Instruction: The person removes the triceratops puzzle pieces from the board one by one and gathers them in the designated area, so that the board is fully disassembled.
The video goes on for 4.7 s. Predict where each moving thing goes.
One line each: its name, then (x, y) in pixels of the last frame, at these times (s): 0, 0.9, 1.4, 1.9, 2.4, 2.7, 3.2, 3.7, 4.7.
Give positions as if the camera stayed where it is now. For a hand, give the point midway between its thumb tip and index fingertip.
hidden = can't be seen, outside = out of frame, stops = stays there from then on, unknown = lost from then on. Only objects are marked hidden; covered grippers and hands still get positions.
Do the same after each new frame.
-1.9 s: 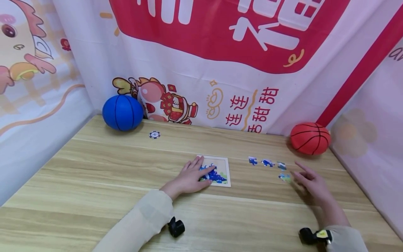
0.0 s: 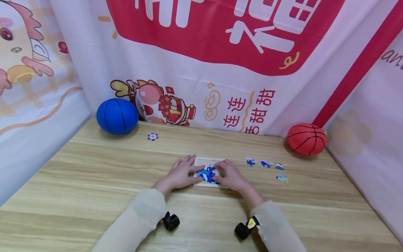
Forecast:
blue and white puzzle piece: (211, 170) (210, 169) (211, 169) (210, 169) (218, 163) (241, 162) (274, 166) (272, 173) (268, 174)
right hand: (210, 172) (210, 171) (211, 169) (210, 168) (218, 161) (240, 160) (272, 166) (271, 173) (268, 172)

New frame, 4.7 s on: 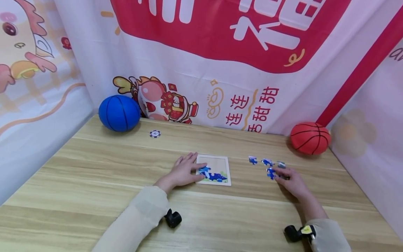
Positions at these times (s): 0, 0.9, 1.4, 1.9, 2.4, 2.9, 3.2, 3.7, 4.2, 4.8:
light blue puzzle piece: (205, 169) (205, 169) (205, 169) (205, 169) (204, 169) (204, 169) (204, 168) (205, 168) (206, 165) (225, 156)
right hand: (270, 171) (270, 168) (253, 157) (220, 159) (205, 167) (203, 169) (203, 168) (204, 168) (205, 164) (224, 155)

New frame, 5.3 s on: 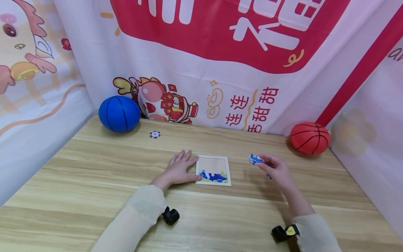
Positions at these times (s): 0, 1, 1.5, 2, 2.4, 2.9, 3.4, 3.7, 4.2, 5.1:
light blue puzzle piece: (255, 160) (258, 172) stops
right hand: (254, 159) (257, 172) (256, 172) (256, 172) (256, 169) (245, 168) (223, 177) stops

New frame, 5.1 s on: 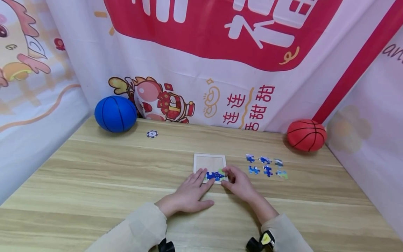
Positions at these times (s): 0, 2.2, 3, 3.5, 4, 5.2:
green and blue puzzle piece: (222, 175) (291, 184) (288, 188) stops
right hand: (218, 176) (291, 183) (286, 188) (286, 188) (286, 185) (223, 169)

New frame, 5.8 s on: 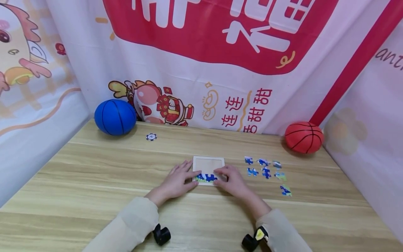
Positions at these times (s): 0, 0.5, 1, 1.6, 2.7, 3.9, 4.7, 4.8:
dark blue puzzle piece: (210, 178) (211, 178) (211, 177) (211, 177) (253, 164) (271, 188) stops
right hand: (210, 176) (209, 179) (209, 179) (210, 177) (253, 165) (271, 186) stops

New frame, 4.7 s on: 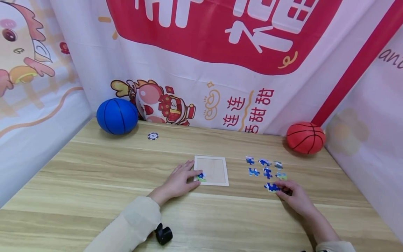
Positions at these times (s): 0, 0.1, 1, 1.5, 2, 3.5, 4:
right hand: (272, 186) (272, 186) (263, 163) (239, 157) (213, 165) (200, 176) (203, 173)

